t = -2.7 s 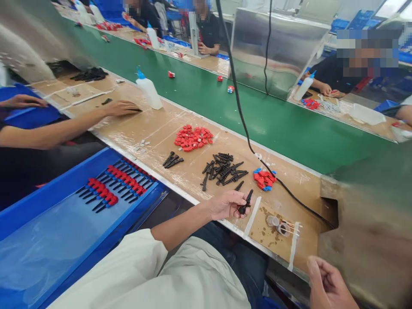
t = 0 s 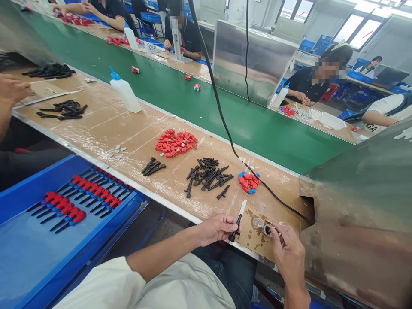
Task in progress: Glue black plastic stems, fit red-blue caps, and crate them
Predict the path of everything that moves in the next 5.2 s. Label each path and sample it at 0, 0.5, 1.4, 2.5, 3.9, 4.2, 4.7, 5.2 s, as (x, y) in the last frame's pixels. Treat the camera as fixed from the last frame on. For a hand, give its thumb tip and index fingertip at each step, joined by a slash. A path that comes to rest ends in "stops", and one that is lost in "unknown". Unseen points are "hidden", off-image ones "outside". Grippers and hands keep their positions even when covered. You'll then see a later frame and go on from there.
black plastic stem: (236, 228) (238, 223) (254, 222) (261, 234) (258, 236) (253, 236) (252, 238) (250, 237)
wooden cotton swab: (276, 230) (276, 229) hidden (273, 252) (263, 255) (255, 259) (253, 260) (283, 261)
left hand: (240, 227)/(239, 231) (242, 223)/(241, 225) (259, 220)/(257, 223) (267, 232)/(265, 239) (264, 239)/(257, 248) (260, 236)/(256, 245) (259, 239)/(254, 247) (253, 237)/(253, 242)

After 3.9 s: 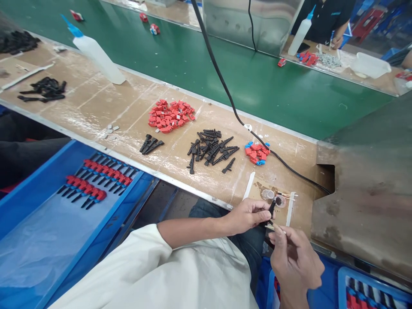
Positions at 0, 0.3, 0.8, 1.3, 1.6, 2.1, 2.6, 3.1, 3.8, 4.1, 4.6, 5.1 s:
black plastic stem: (270, 210) (265, 210) (264, 211) (262, 211) (259, 211) (257, 210) (261, 205) (265, 205) (263, 209) (263, 209) (257, 206) (247, 196)
wooden cotton swab: (277, 227) (267, 232) (263, 233) (298, 233) (296, 212) (285, 202) (293, 202) (285, 220) (270, 216) (267, 219) (261, 219) (290, 213)
left hand: (278, 213)/(270, 221) (273, 210)/(268, 217) (272, 213)/(266, 220) (265, 211)/(265, 215) (262, 211)/(262, 215) (261, 208)/(260, 214) (264, 203)/(264, 208) (268, 202)/(269, 207) (268, 206)/(267, 213) (268, 207)/(267, 215) (263, 205)/(262, 211) (251, 193)/(250, 199)
right hand: (277, 229)/(278, 229) (269, 233)/(268, 233) (266, 233)/(265, 230) (310, 231)/(309, 229) (311, 214)/(310, 212) (292, 204)/(291, 201) (306, 204)/(305, 207) (301, 226)/(304, 225) (284, 220)/(285, 219) (278, 227)/(276, 222) (275, 229)/(271, 223) (302, 218)/(303, 216)

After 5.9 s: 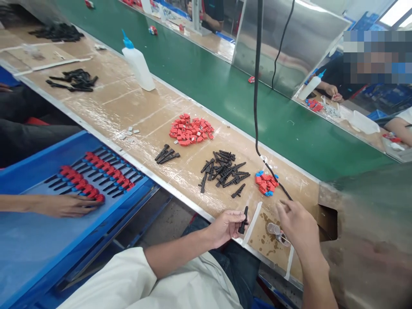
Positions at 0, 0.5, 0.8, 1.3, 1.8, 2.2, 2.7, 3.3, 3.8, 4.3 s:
black plastic stem: (244, 221) (239, 215) (235, 213) (225, 216) (227, 214) (233, 225) (234, 222) (239, 224) (241, 231) (238, 239)
red and blue plastic cap: hidden (269, 185) (263, 216) (242, 229) (237, 243) (241, 244) (240, 241) (244, 244) (243, 251) (241, 261)
left hand: (248, 217)/(246, 221) (243, 212)/(243, 216) (238, 210)/(238, 212) (227, 214)/(227, 220) (229, 212)/(230, 215) (239, 222)/(230, 228) (243, 223)/(230, 226) (242, 228)/(241, 230) (237, 243)/(249, 244) (235, 258)/(242, 254)
right hand: (280, 204)/(279, 203) (260, 186)/(265, 185) (269, 212)/(263, 205) (247, 224)/(245, 218) (239, 242)/(236, 235) (245, 244)/(240, 228) (239, 250)/(244, 227) (251, 249)/(240, 234) (236, 248)/(248, 240) (234, 265)/(242, 252)

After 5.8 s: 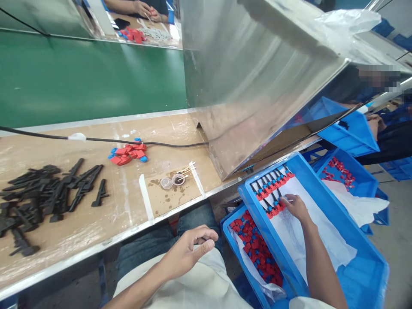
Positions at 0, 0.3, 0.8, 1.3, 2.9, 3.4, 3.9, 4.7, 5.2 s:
black plastic stem: hidden hidden hidden hidden hidden hidden hidden (62, 226) (116, 204)
left hand: (218, 242)/(218, 245) (215, 242)/(215, 247) (226, 238)/(221, 248) (233, 236)/(225, 244) (28, 209)/(14, 217) (55, 164)/(68, 153) (13, 167)/(29, 157) (47, 240)/(76, 236) (80, 208)/(117, 202)
right hand: (282, 197)/(285, 198) (281, 197)/(283, 199) (285, 201)/(283, 199) (289, 208)/(285, 208) unknown

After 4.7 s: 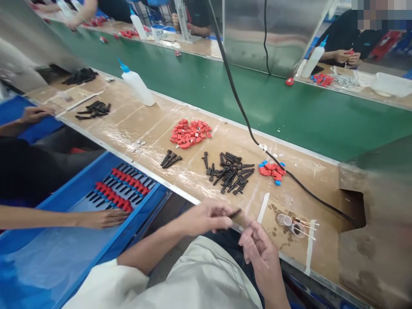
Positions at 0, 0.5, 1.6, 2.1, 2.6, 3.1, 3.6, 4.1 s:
wooden cotton swab: (306, 234) (306, 234) (311, 236) (315, 240) (314, 237) (312, 249) (301, 252) (286, 254)
black plastic stem: (234, 215) (263, 230) (270, 238) (275, 250) (276, 251) (279, 254) (277, 257) (273, 252)
left hand: (232, 224)/(229, 223) (262, 227)/(262, 227) (278, 236)/(282, 237) (280, 243)/(287, 244) (282, 249)/(284, 247) (286, 250)/(288, 252) (286, 254)/(287, 258) (283, 249)/(281, 256)
right hand: (246, 235)/(242, 220) (262, 248)/(265, 240) (318, 240)/(314, 240) (322, 239)/(322, 242) (324, 238)/(324, 241) (324, 250)/(321, 254) (308, 252)/(310, 256) (290, 260)/(283, 255)

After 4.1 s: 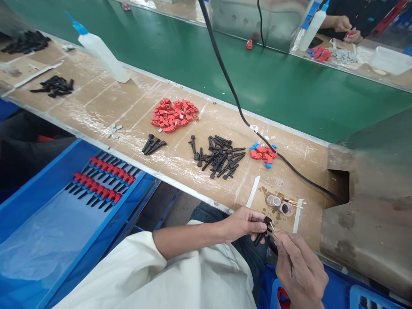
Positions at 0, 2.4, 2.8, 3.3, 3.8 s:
wooden cotton swab: (276, 232) (274, 223) (292, 235) (309, 226) (293, 212)
black plastic stem: (263, 231) (257, 226) (256, 230) (254, 231) (246, 225)
left hand: (272, 228)/(271, 234) (263, 229)/(265, 232) (262, 229)/(271, 230) (261, 229)/(269, 230) (251, 221)/(261, 223)
right hand: (279, 237)/(272, 234) (277, 232)/(275, 226) (300, 241)/(299, 237) (316, 230)/(314, 226) (324, 221)/(331, 210)

